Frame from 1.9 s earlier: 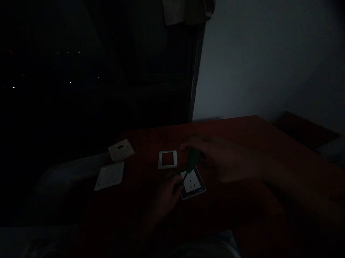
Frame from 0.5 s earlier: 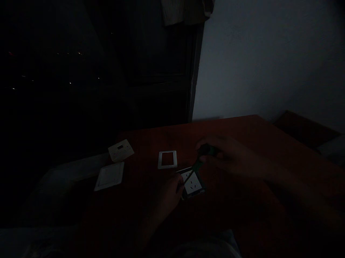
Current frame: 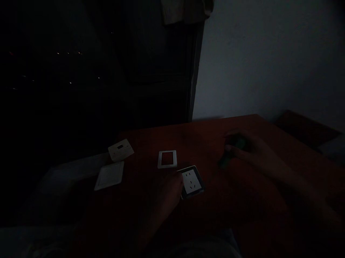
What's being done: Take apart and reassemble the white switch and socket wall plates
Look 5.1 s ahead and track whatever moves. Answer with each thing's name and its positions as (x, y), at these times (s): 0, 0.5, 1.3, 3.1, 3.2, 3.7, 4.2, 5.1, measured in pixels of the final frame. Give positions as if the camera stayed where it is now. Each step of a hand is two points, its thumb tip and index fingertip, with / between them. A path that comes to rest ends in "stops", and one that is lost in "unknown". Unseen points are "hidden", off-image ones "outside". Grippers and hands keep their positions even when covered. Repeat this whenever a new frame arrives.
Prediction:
green-handled screwdriver: (226, 159) (209, 169) (203, 174) (248, 186) (248, 186) (251, 189) stops
left hand: (180, 183)/(183, 186) (181, 183)/(185, 185) (183, 184)/(185, 186) (182, 180)/(186, 182) (183, 181)/(188, 182) (176, 176)/(180, 177) (139, 185)/(142, 183) (146, 184)/(147, 178)
right hand: (226, 147)/(225, 140) (203, 173)/(201, 172) (199, 181)/(195, 167) (201, 195)/(194, 170) (201, 193)/(195, 170) (200, 196)/(192, 171) (200, 197)/(192, 168) (202, 195)/(192, 166)

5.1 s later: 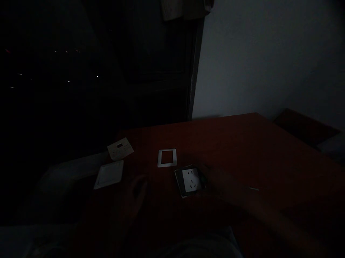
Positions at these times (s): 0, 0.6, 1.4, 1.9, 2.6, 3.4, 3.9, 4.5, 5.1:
green-handled screwdriver: (251, 188) (203, 181) (205, 180) (217, 167) (199, 161) (201, 163) (221, 152) (206, 164) (202, 165)
white socket module with dark rim: (191, 180) (191, 182) (175, 178) (173, 181) (176, 181) (176, 181) (176, 181) (178, 181) (180, 180)
white mounting box: (178, 180) (184, 181) (190, 181) (202, 167) (183, 159) (144, 148) stops
left hand: (146, 182)/(147, 177) (189, 196)/(188, 168) (175, 190)/(172, 167) (173, 192)/(170, 170) (184, 177)/(188, 169) (142, 157)/(147, 153) (168, 174)/(170, 165) (175, 195)/(175, 170) (169, 175)/(171, 164)
right hand: (201, 193)/(191, 165) (200, 192)/(189, 166) (202, 183)/(193, 177) (214, 171)/(207, 161) (196, 165)/(189, 155) (199, 165)/(193, 159) (213, 149)/(215, 149) (218, 169)/(207, 167) (206, 175)/(202, 175)

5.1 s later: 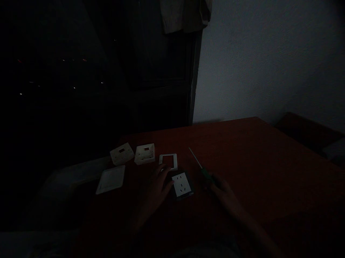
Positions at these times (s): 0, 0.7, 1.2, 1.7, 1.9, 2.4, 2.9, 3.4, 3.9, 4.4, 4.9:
green-handled screwdriver: (203, 171) (203, 172) (207, 172) (194, 177) (193, 178) (193, 179) (195, 177) (193, 179) (192, 181) (191, 181) (195, 182)
white socket module with dark rim: (182, 185) (181, 189) (181, 189) (180, 187) (182, 188) (182, 188) (183, 187) (184, 187) (184, 188) (185, 190) (155, 172)
white square cover frame: (168, 162) (168, 163) (176, 167) (181, 187) (182, 188) (183, 188) (184, 187) (184, 187) (185, 188) (185, 189) (156, 172)
left hand: (170, 180)/(172, 169) (166, 172)/(172, 171) (172, 182)/(178, 177) (173, 205)/(183, 200) (175, 201)/(183, 192) (178, 202)/(183, 178) (180, 203)/(183, 177) (181, 201)/(184, 174) (186, 205)/(186, 175) (186, 205)/(187, 176) (158, 180)/(151, 163)
right hand: (207, 181)/(204, 181) (207, 182)/(203, 178) (207, 181)/(205, 179) (191, 182)/(191, 177) (192, 184)/(189, 174) (193, 187)/(189, 177) (194, 183)/(190, 179) (192, 189)/(189, 177) (193, 190)/(189, 179) (192, 189)/(188, 177) (194, 188)/(193, 190)

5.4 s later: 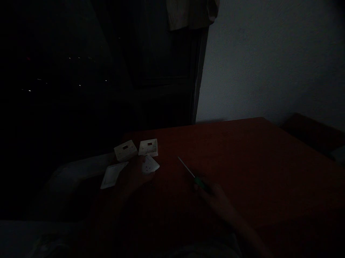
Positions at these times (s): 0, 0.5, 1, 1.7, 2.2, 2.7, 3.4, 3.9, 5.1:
green-handled screwdriver: (197, 180) (184, 173) (176, 167) (161, 160) stops
white socket module with dark rim: (149, 166) (147, 162) (146, 162) (142, 164) stops
white square cover frame: (150, 166) (148, 162) (147, 162) (142, 164) stops
left hand: (152, 172)/(146, 161) (148, 169)/(145, 156) (146, 169)/(144, 158) (164, 199)/(168, 187) (184, 196)/(190, 192) (193, 183)/(197, 183) stops
right hand: (196, 186)/(194, 188) (188, 184)/(182, 168) (181, 172)/(176, 162) (159, 163)/(161, 158) (189, 171)/(184, 172) (194, 179)/(195, 186) stops

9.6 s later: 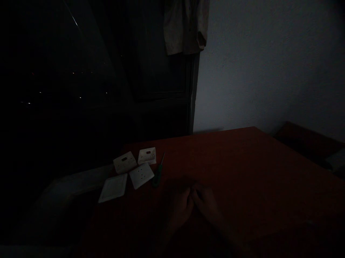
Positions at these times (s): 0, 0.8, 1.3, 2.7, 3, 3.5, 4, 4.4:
green-handled screwdriver: (160, 170) (160, 170) (160, 170) (160, 170) (160, 170) (160, 170) (162, 163) (179, 173)
white mounting box: (147, 156) (147, 156) (147, 156) hidden (185, 163) (190, 177) stops
right hand: (192, 190)/(192, 198) (193, 191)/(192, 198) (193, 191)/(193, 199) (193, 190)/(192, 197) (204, 182)/(202, 190) (215, 184)/(214, 193) (215, 184)/(214, 193) (206, 181)/(202, 185)

